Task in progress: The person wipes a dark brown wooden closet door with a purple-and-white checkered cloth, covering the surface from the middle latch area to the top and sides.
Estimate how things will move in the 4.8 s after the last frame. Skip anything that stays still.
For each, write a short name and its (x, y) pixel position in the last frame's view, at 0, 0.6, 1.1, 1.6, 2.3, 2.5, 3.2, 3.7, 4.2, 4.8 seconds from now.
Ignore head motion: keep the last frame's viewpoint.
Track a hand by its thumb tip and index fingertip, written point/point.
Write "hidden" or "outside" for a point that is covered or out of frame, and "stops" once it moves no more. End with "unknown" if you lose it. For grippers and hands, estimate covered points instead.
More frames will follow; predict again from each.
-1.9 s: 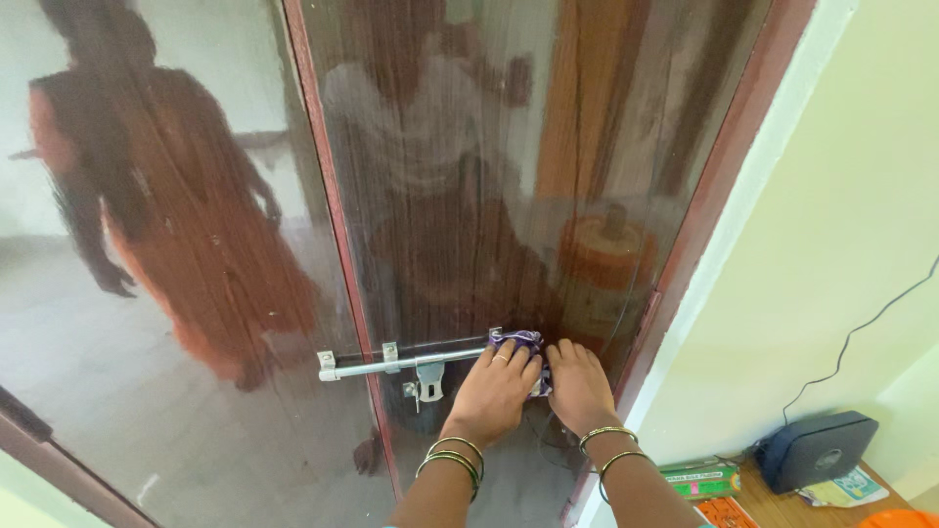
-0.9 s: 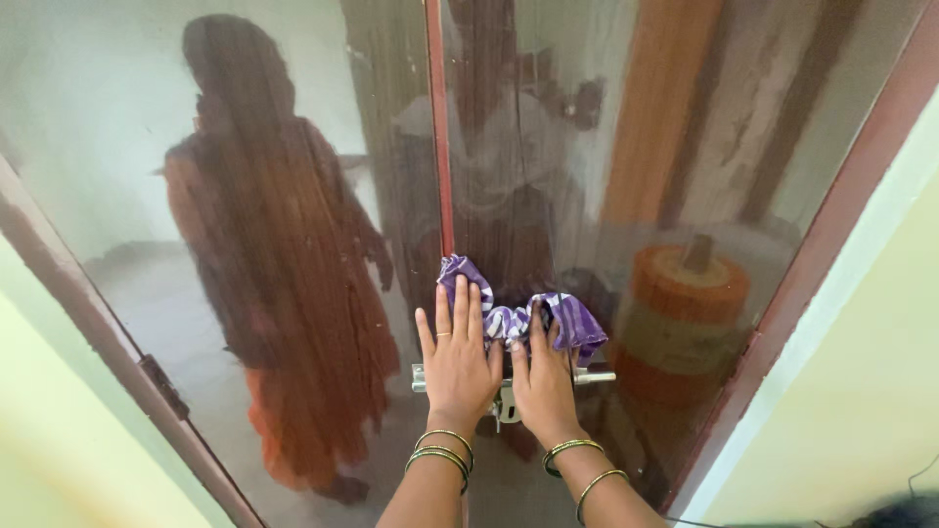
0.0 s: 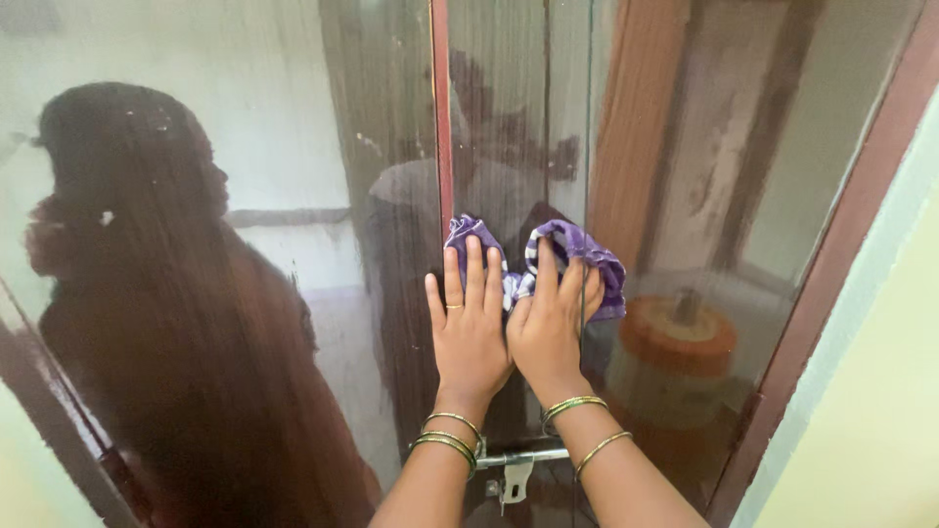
purple-and-white checkered cloth: (531, 268) (544, 278) (540, 283) (566, 281) (662, 174) (659, 174) (633, 192) (611, 190) (625, 192) (600, 261)
left hand: (515, 301)/(489, 247) (525, 322)/(511, 276) (519, 326)/(513, 275) (551, 303)/(549, 251) (647, 207)/(670, 138) (646, 230)/(663, 149) (607, 254)/(634, 175) (483, 203)/(472, 150) (613, 205)/(641, 144) (573, 296)/(617, 262)
right hand: (530, 298)/(547, 242) (535, 317)/(529, 274) (520, 327)/(524, 280) (508, 387)/(499, 351) (705, 248)/(713, 199) (659, 233)/(682, 167) (604, 245)/(632, 179) (596, 221)/(614, 175) (594, 237)/(620, 175) (591, 300)/(640, 228)

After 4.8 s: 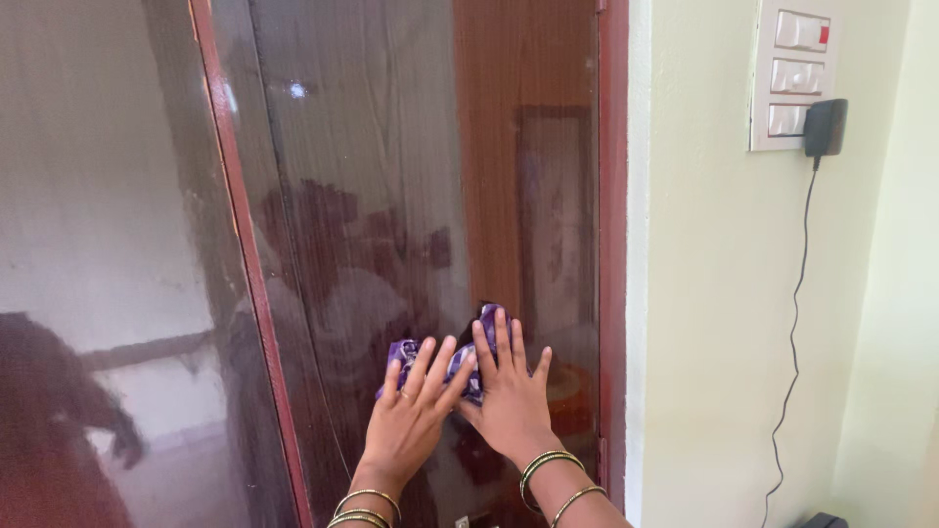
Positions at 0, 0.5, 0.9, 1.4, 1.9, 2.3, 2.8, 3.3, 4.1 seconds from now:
purple-and-white checkered cloth: (452, 359) (461, 395) (462, 357) (486, 264) (491, 285) (531, 253) (544, 243) (543, 281) (563, 379)
left hand: (434, 401)/(466, 357) (448, 430)/(435, 411) (433, 370)/(443, 352) (475, 292)/(473, 270) (520, 317)/(506, 276) (545, 275)/(541, 244) (561, 267)/(556, 238) (554, 310)/(549, 283) (564, 407)/(570, 377)
right hand: (452, 401)/(480, 323) (478, 398)/(514, 334) (493, 370)/(521, 318) (511, 295)/(554, 248) (525, 318)/(542, 263) (543, 284)/(570, 238) (560, 277)/(581, 225) (564, 309)/(584, 263) (586, 422)/(605, 361)

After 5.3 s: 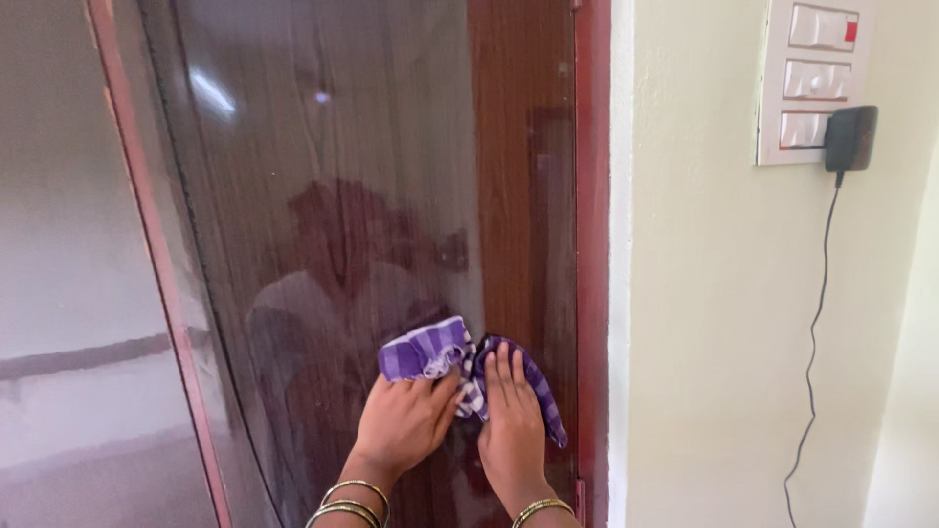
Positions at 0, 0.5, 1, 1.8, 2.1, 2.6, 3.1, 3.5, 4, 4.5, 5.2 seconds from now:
purple-and-white checkered cloth: (467, 370) (401, 200) (375, 114) (400, 9) outside outside outside (531, 48) (525, 155) (484, 129) outside
left hand: (459, 398)/(454, 371) (390, 204)/(367, 159) (372, 129)/(319, 58) (411, 37)/outside (465, 5)/outside outside (526, 19)/outside (523, 85)/(540, 38) (515, 186)/(527, 137) (470, 168)/(475, 116) outside
right hand: (503, 408)/(494, 355) (463, 242)/(449, 187) (431, 157)/(437, 102) (428, 76)/(436, 4) (481, 46)/outside (512, 30)/outside (532, 46)/outside (527, 108)/(561, 51) (520, 204)/(553, 143) (475, 175)/(507, 117) (347, 8)/outside

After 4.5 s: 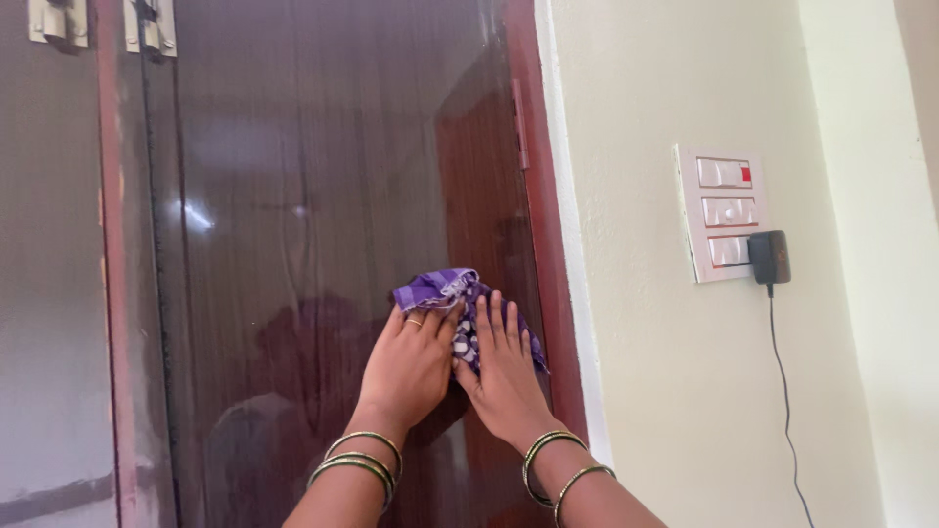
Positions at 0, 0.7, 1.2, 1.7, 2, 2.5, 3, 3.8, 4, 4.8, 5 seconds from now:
purple-and-white checkered cloth: (462, 312) (322, 184) (277, 116) (273, 125) (274, 161) (278, 225) (284, 240) (350, 104) (379, 110) (415, 115) (428, 137)
left hand: (450, 353)/(452, 300) (315, 206)/(291, 150) (271, 141)/(254, 88) (267, 154)/(254, 104) (267, 194)/(252, 141) (269, 257)/(250, 209) (285, 280)/(257, 229) (351, 142)/(335, 83) (382, 145)/(370, 90) (424, 152)/(408, 96) (436, 167)/(423, 114)
right hand: (457, 359)/(485, 298) (324, 217)/(339, 165) (283, 152)/(278, 101) (280, 158)/(272, 113) (276, 198)/(268, 148) (278, 265)/(265, 210) (300, 295)/(273, 229) (368, 157)/(352, 91) (396, 159)/(387, 97) (439, 166)/(440, 103) (449, 182)/(455, 120)

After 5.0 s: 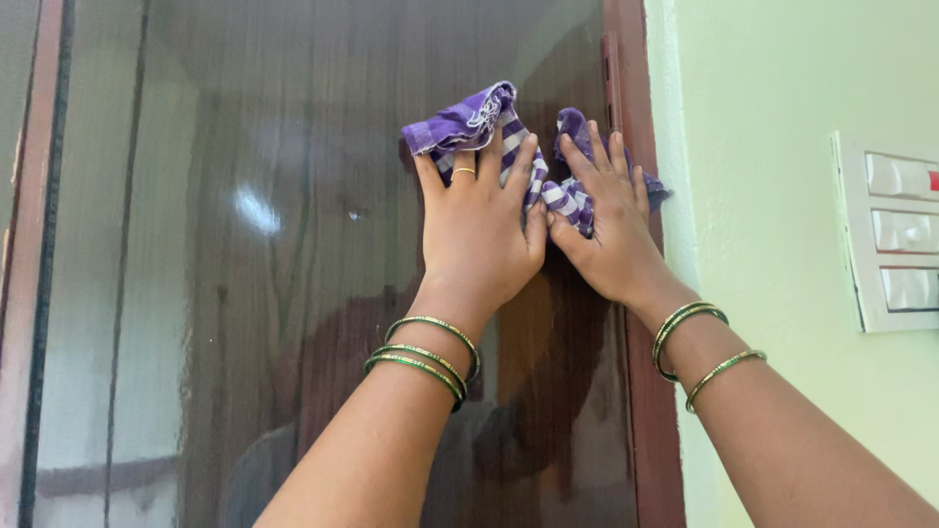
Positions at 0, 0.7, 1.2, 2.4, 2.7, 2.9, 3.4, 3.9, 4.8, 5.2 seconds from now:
purple-and-white checkered cloth: (528, 163) (536, 311) (525, 426) outside outside outside outside outside outside outside
left hand: (537, 206)/(526, 133) (543, 357)/(542, 288) (534, 482)/(527, 403) outside outside outside outside outside outside outside
right hand: (550, 222)/(564, 140) (552, 366)/(569, 280) (539, 484)/(556, 390) outside outside outside outside outside outside outside

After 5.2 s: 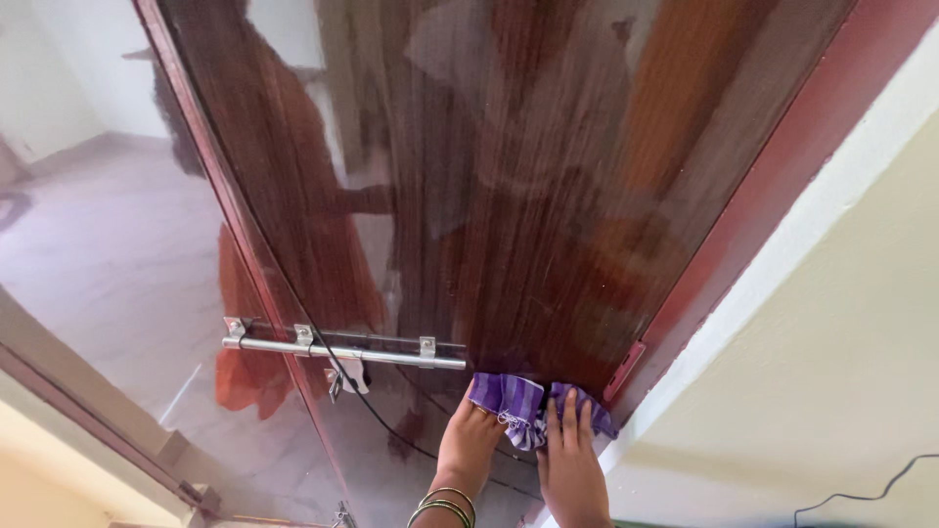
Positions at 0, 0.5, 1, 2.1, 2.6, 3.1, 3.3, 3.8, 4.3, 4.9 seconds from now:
purple-and-white checkered cloth: (534, 408) (475, 412) (439, 406) (418, 404) (404, 375) (414, 372) (429, 372) (452, 377) (467, 387) (438, 408)
left hand: (492, 450)/(510, 404) (428, 444)/(440, 402) (393, 447)/(406, 405) (371, 450)/(389, 404) (381, 432)/(386, 385) (394, 424)/(398, 365) (406, 423)/(413, 372) (425, 427)/(443, 382) (431, 429)/(449, 395) (407, 437)/(417, 410)
right hand: (538, 450)/(552, 396) (490, 451)/(508, 391) (443, 445)/(467, 388) (420, 437)/(439, 388) (405, 409)/(406, 371) (425, 396)/(420, 364) (445, 391)/(441, 361) (467, 417)/(470, 371) (495, 417)/(494, 368) (479, 439)/(467, 396)

